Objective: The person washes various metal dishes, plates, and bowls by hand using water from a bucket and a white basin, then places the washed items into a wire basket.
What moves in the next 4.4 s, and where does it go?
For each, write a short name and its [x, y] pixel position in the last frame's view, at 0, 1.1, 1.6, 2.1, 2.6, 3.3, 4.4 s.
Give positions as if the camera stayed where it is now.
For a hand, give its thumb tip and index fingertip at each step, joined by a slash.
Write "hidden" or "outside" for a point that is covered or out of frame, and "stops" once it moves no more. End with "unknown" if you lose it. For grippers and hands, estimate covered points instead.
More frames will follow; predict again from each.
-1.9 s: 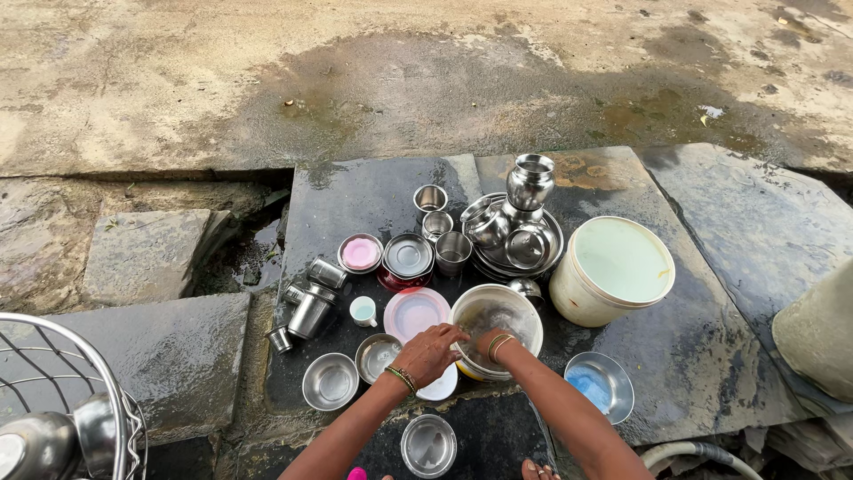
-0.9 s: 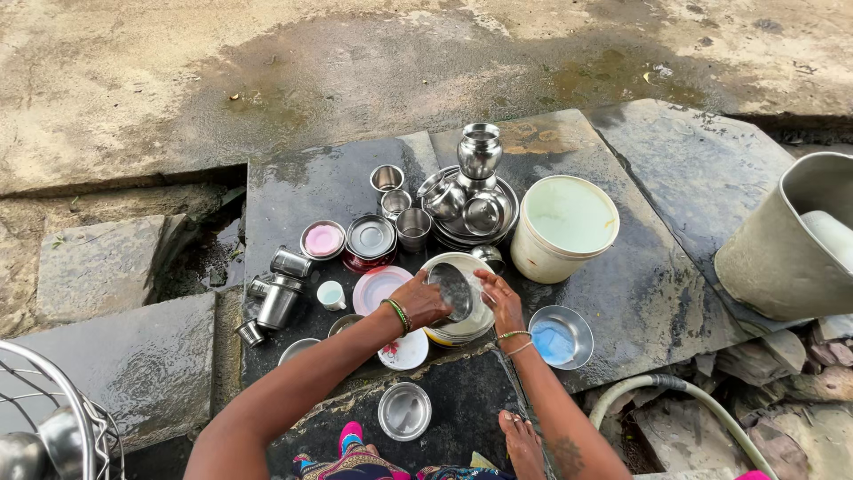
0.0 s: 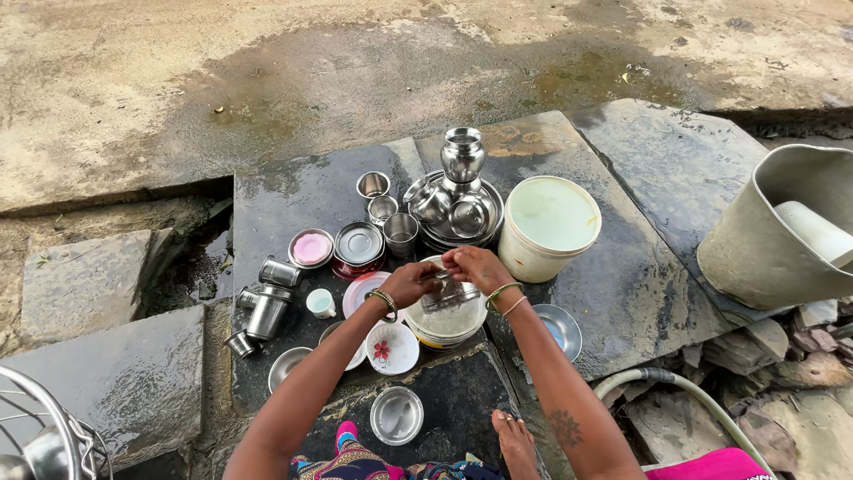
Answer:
round steel container: [449, 291] [447, 278] [437, 273] [429, 221] [357, 242] [290, 264] outside
left hand: [438, 285]/[439, 273] [419, 249]/[423, 256] [419, 264]/[420, 257] [406, 211]/[402, 215] [343, 236]/[353, 245] [342, 295]/[296, 213] [51, 431]/outside
right hand: [456, 253]/[445, 259] [478, 273]/[473, 266] [478, 259]/[469, 266] [484, 221]/[471, 221] [425, 236]/[423, 226] [370, 246]/[372, 240] [247, 288]/[241, 274]

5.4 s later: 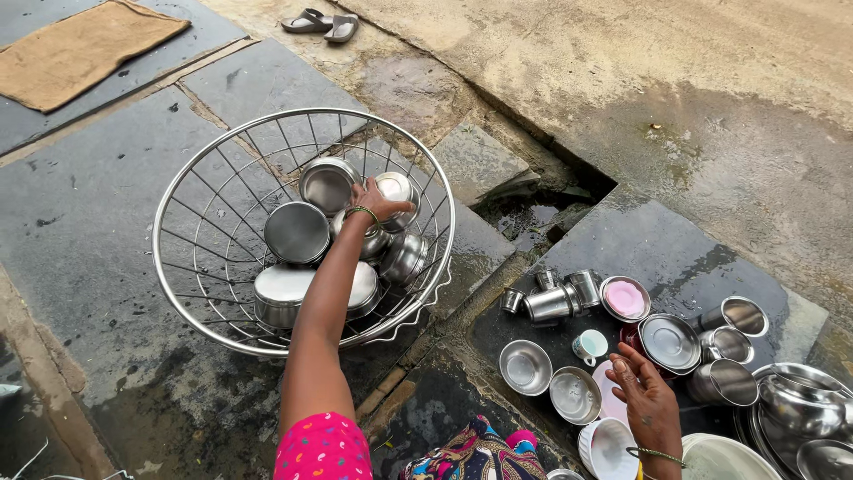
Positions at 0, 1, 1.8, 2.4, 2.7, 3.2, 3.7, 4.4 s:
round steel container: [395, 199] [349, 267] [354, 271] [357, 282] stops
white ribbed bowl with red flower: [609, 448] [609, 448] [609, 448] [609, 448] [609, 448] [609, 448] [609, 448] [591, 393]
left hand: [408, 207]/[366, 175] [371, 282]/[335, 236] [374, 288]/[341, 236] [382, 271]/[359, 229] [432, 237]/[435, 214] [498, 395]/[504, 370] [547, 412]/[584, 408] [566, 424]/[592, 417]
right hand: [620, 363]/[621, 348] [617, 371]/[618, 353] [620, 374]/[620, 355] [621, 381]/[624, 363] [631, 387]/[633, 371] [651, 426]/[658, 412] [630, 432]/[636, 420] [602, 417]/[635, 399]

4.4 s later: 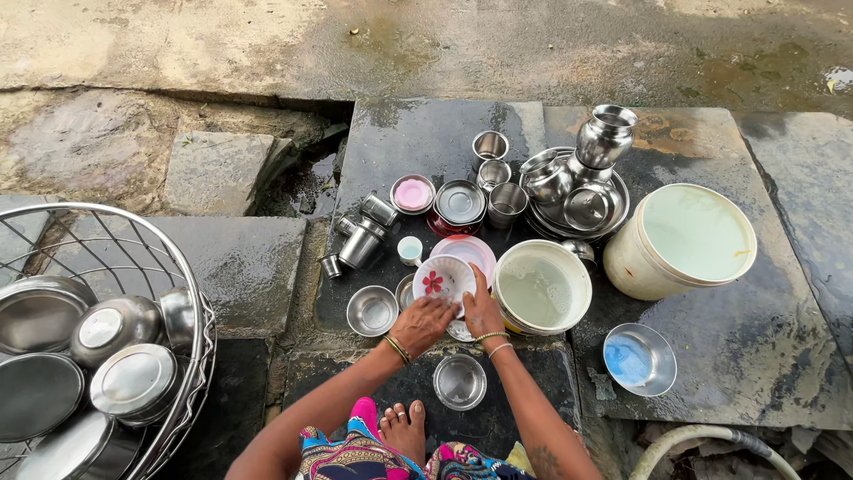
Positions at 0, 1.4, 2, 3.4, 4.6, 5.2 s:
white ribbed bowl with red flower: [444, 284] [427, 309] [426, 312] [391, 293] [394, 267] [399, 266]
left hand: [442, 322]/[454, 301] [413, 335]/[415, 333] [407, 340]/[416, 337] [394, 288]/[393, 284] [376, 265]/[386, 264] [380, 261]/[390, 255]
right hand: [461, 295]/[474, 263] [440, 302]/[428, 278] [429, 304]/[426, 287] [445, 251]/[435, 249] [396, 304]/[419, 260] [417, 293]/[438, 256]

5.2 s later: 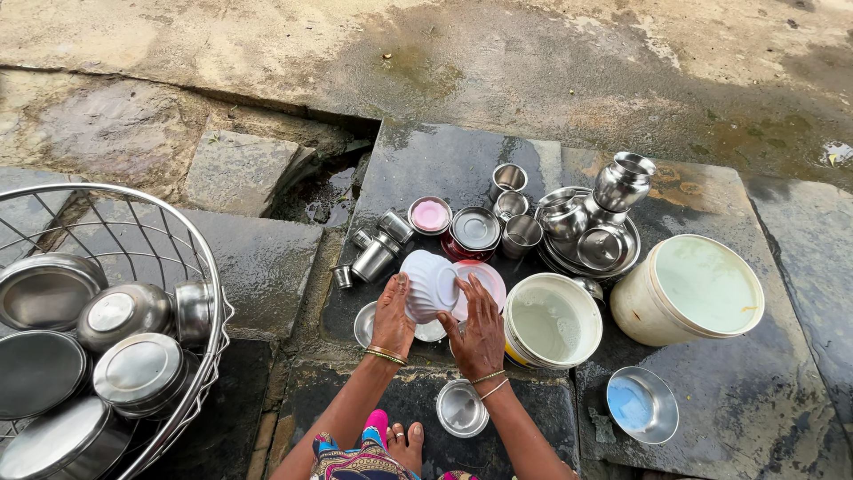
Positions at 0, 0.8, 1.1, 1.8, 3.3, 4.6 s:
white ribbed bowl with red flower: [429, 285] [454, 295] [436, 305] [474, 322] [548, 319] [575, 357]
left hand: [401, 278]/[411, 274] [445, 314]/[457, 297] [412, 294]/[441, 317] [467, 320]/[461, 331] [405, 317]/[411, 316] [567, 341]/[568, 323]
right hand: [437, 314]/[460, 280] [471, 264]/[455, 257] [435, 307]/[439, 279] [480, 271]/[448, 282] [521, 336]/[525, 333] [596, 380]/[586, 355]

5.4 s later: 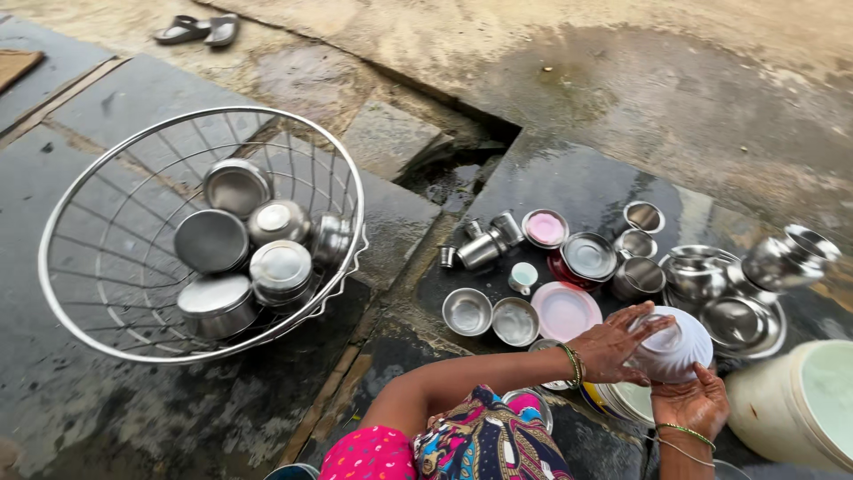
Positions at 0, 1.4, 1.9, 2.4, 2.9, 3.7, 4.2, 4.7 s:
white ribbed bowl with red flower: [669, 344] [436, 278] [269, 231] [225, 280] stops
small straight-sided steel bowl: [529, 409] [529, 409] [529, 409] [529, 409] [529, 409] [515, 406] [538, 315] [557, 291]
left hand: [648, 389]/[672, 318] [466, 313]/[446, 238] [298, 243]/[260, 190] [251, 281]/[210, 248] [372, 248]/[367, 224] [458, 331]/[469, 315] [452, 332]/[469, 318] [464, 330]/[481, 312]
right hand: [698, 364]/[690, 339] [537, 287]/[526, 275] [553, 295]/[542, 284] [560, 302]/[552, 291] [531, 324]/[527, 314] [515, 404]/[522, 384] [539, 340]/[544, 334] [499, 348]/[509, 323]

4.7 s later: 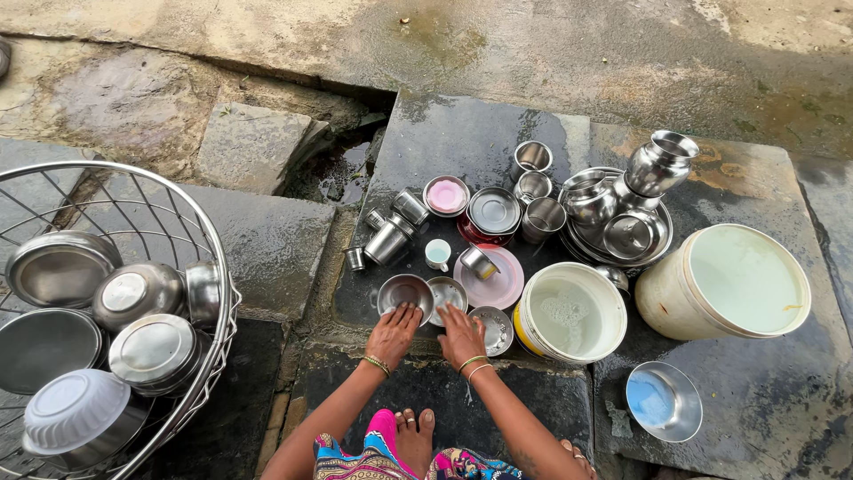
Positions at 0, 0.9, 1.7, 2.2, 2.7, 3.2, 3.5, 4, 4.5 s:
shallow steel bowl: [405, 300] [430, 287] [438, 312] [435, 298] [450, 296] [458, 289] [462, 311] [466, 310] [466, 327]
left hand: [404, 328]/[415, 304] [431, 325]/[444, 306] [444, 329]/[443, 329] [427, 295]/[436, 286] [433, 298]/[447, 289] [437, 298]/[452, 282] [462, 330]/[465, 315] [479, 357]/[485, 319] [466, 357]/[475, 341]
right hand: [443, 333]/[445, 306] [445, 293]/[457, 267] [491, 289]/[475, 286] [459, 294]/[450, 285] [428, 333]/[475, 272] [467, 288]/[449, 281] [480, 284]/[462, 280] [473, 285]/[456, 279] [474, 288]/[465, 278]

